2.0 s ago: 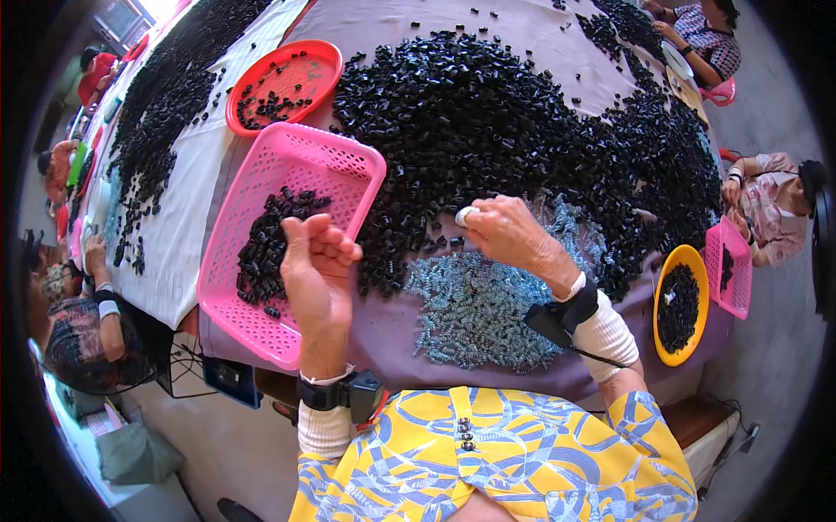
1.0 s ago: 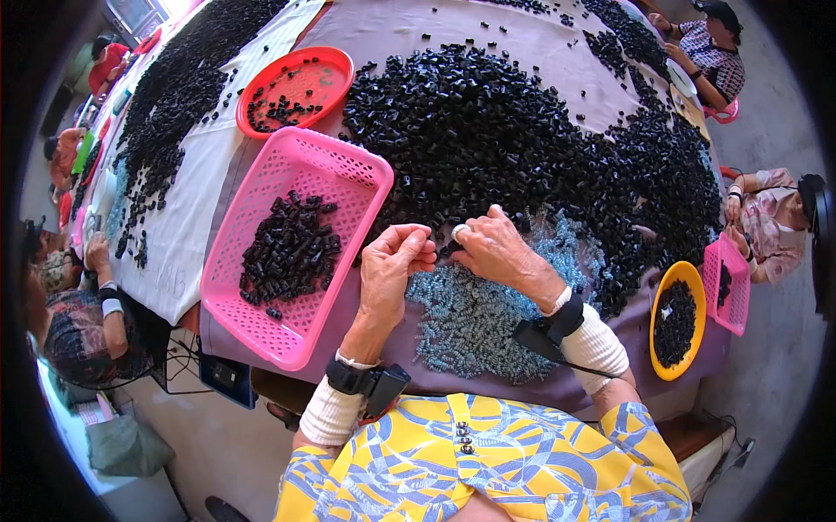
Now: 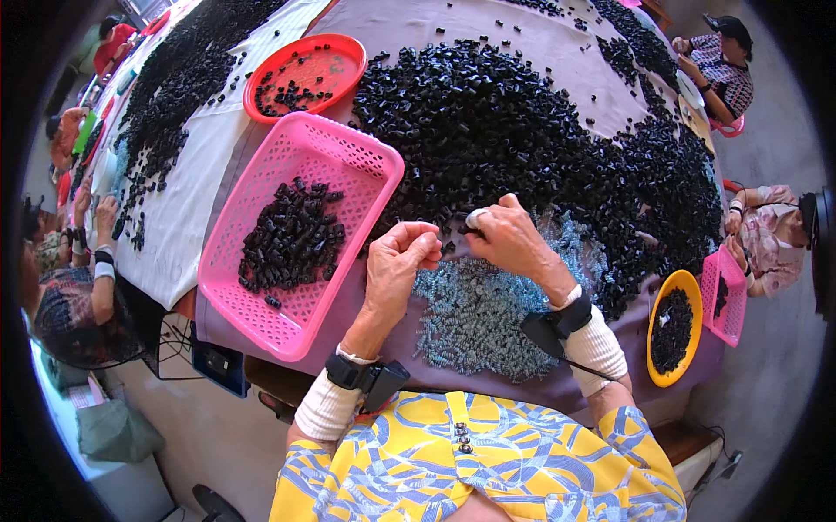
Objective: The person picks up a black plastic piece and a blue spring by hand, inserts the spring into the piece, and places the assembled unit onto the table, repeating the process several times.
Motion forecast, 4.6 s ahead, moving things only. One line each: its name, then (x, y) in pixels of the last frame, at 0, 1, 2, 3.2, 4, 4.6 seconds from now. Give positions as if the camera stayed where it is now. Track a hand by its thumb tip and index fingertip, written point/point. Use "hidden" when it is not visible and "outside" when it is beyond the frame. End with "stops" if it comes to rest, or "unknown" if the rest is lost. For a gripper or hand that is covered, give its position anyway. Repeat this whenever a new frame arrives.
black plastic clip half: (419, 221) (428, 239) (442, 234) (441, 224) stops
black plastic clip half: hidden (472, 245) (478, 242) (496, 229) (486, 212) (486, 214)
left hand: (430, 234)/(434, 229) (414, 232)/(423, 216) (429, 239)/(435, 225) (451, 231)/(447, 213) stops
right hand: (471, 236)/(477, 231) (470, 241)/(467, 238) (477, 244)/(480, 242) (463, 227)/(477, 224) (456, 220)/(472, 214) (453, 222)/(466, 218)

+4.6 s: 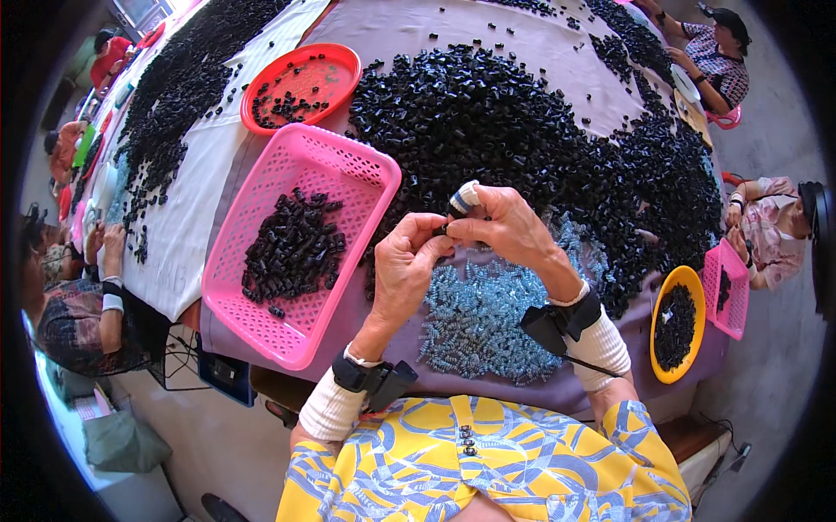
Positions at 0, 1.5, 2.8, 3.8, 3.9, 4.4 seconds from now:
black plastic clip half: (440, 230) (448, 223) (452, 226) (459, 226) (460, 228) (466, 231)
black plastic clip half: (485, 218) (461, 224) (460, 222) (464, 223) (465, 224) (469, 228)
right hand: (452, 227)/(465, 223) (462, 236)/(462, 219) (472, 231)/(476, 224) (475, 237)/(482, 230) (474, 240)/(482, 234) (461, 244)/(475, 231)

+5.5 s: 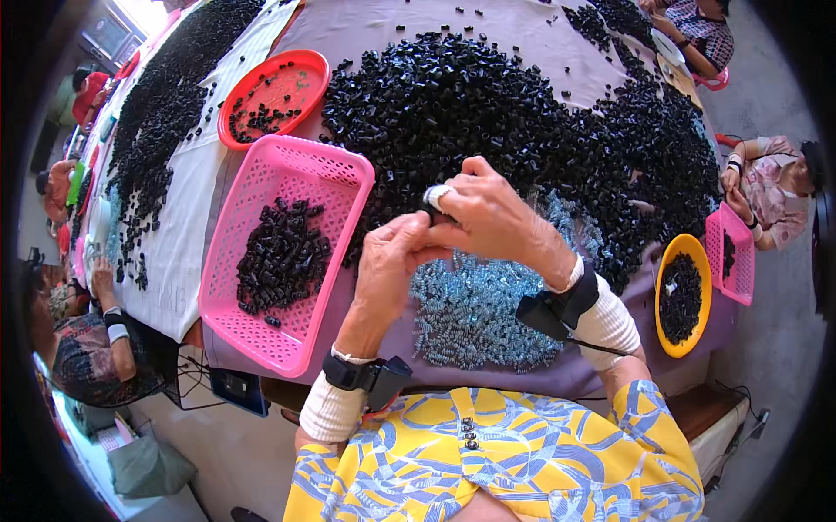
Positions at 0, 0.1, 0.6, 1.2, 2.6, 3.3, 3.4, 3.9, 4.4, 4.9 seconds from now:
black plastic clip half: (430, 214) (373, 198) hidden hidden hidden hidden hidden hidden hidden hidden
black plastic clip half: (432, 211) (374, 197) hidden hidden hidden hidden hidden hidden hidden hidden
black plastic clip half: hidden hidden hidden hidden (427, 219) (420, 226) (422, 227) (414, 239) (416, 266) (421, 261)
small blue spring: hidden hidden hidden hidden (425, 218) (418, 224) (421, 225) (411, 236) hidden hidden
black plastic clip half: hidden hidden hidden hidden (440, 211) (432, 210) (437, 211) (428, 234) (429, 265) (430, 264)
left hand: (411, 212)/(436, 220) (361, 204)/(391, 204) (309, 218)/(338, 210) (388, 225)/(401, 221) (418, 227)/(425, 215) (414, 235)/(421, 223) (412, 234)/(424, 223) (394, 240)/(417, 240) (397, 267)/(421, 269) (400, 257)/(422, 263)
right hand: (428, 235)/(446, 211) (440, 213)/(452, 184) (457, 219)/(460, 216) (455, 220)/(452, 215) (442, 229)/(452, 212) (430, 216)/(449, 232) (431, 219)/(451, 234) (436, 251)/(438, 229) (444, 272)/(451, 254) (454, 274)/(452, 269)

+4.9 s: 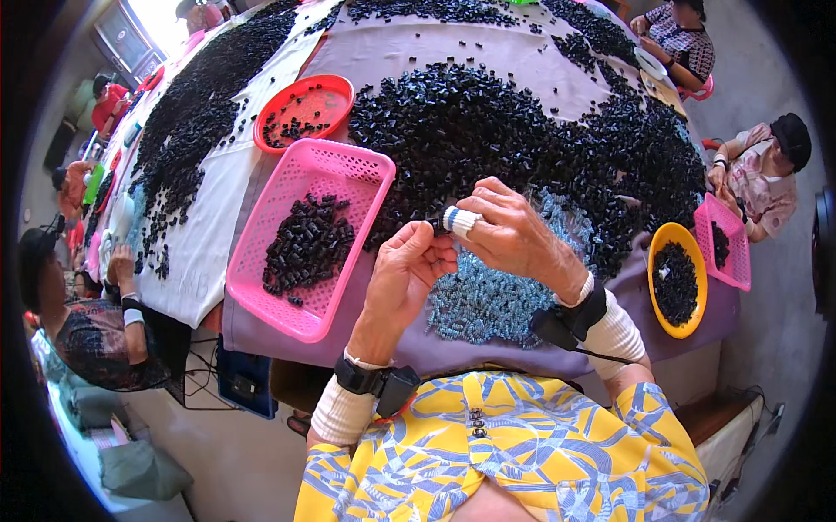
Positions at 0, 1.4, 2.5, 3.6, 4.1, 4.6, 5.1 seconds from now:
black plastic clip half: (434, 227) (432, 207) (430, 212) (424, 215) (426, 213) (417, 218) (408, 215)
small blue spring: hidden (431, 200) (430, 209) (422, 213) (426, 212) (416, 216) hidden
black plastic clip half: (441, 226) (440, 200) (437, 202) (439, 210) (453, 198) hidden hidden
left hand: (417, 223)/(435, 229) (421, 199)/(435, 201) (425, 216)/(430, 203) (422, 220)/(424, 206) (418, 216)/(432, 206) (408, 221)/(420, 210) (407, 220)/(406, 211)
right hand: (461, 235)/(459, 228) (445, 205)/(448, 197) (443, 201)/(440, 199) (446, 209)/(447, 218) (461, 190)/(454, 213) (580, 182)/(570, 196) (682, 248)/(687, 251)

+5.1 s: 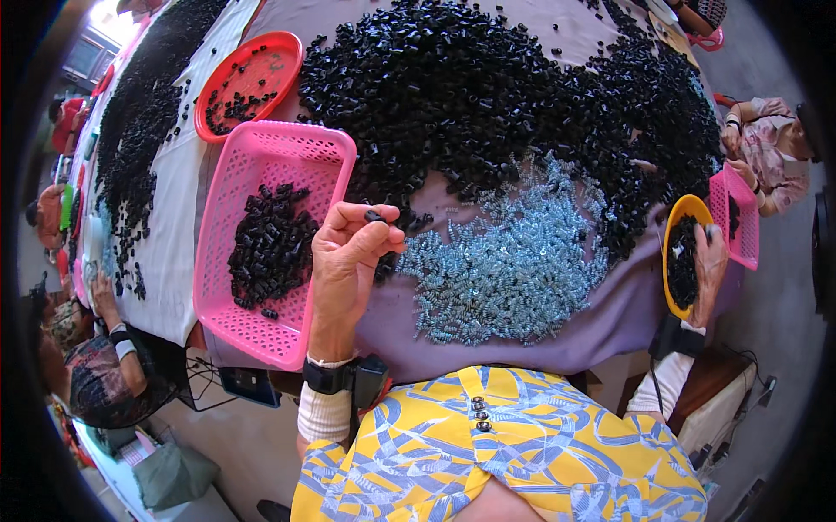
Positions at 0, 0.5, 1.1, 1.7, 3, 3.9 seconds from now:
black plastic clip half: (375, 217) (384, 224) (388, 220) (406, 200) (413, 195) (405, 197)
black plastic clip half: hidden hidden (448, 192) (446, 177) (422, 182) (416, 186)
left hand: (374, 225)/(371, 210) (387, 233)/(373, 215) (398, 228)/(388, 215) (388, 197)/(405, 183) (409, 205)/(413, 183) (401, 203)/(406, 185)
right hand: (699, 226)/(702, 229) (456, 211)/(456, 210) (452, 201)/(463, 197) (449, 184)/(439, 177) (427, 191)/(424, 183) (424, 198)/(423, 183)

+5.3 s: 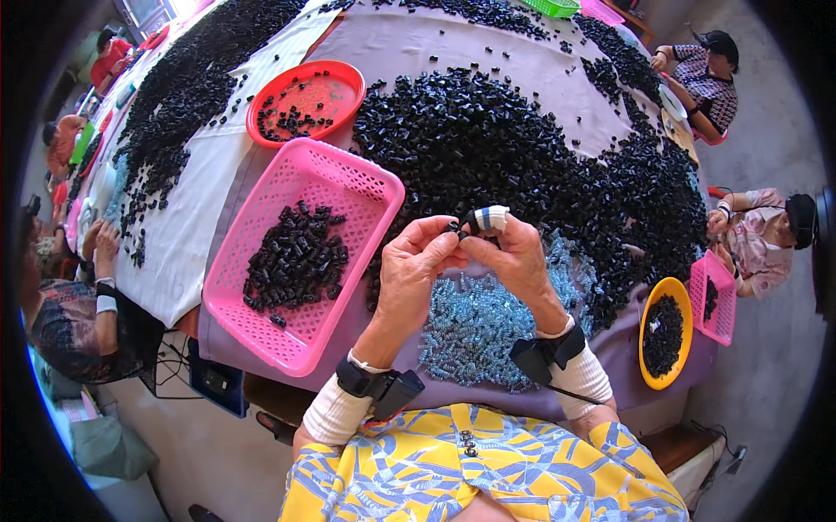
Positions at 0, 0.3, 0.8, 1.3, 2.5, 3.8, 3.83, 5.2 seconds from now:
black plastic clip half: (464, 232) (458, 226) (461, 218) (467, 213) (456, 224) (462, 233) (460, 233) (459, 241)
left hand: (448, 234)/(452, 221) (443, 229)/(445, 214) (451, 226)/(451, 212) (448, 225)/(451, 208) (448, 240)/(449, 219) (450, 247)/(452, 230) (449, 246)/(452, 231) (444, 239)/(461, 249)
right hand: (464, 243)/(467, 229) (462, 241)/(466, 221) (471, 232)/(474, 222) (477, 226)/(479, 204) (468, 239)/(472, 231) (472, 251)/(472, 241) (469, 252)/(471, 242) (451, 255)/(466, 248)

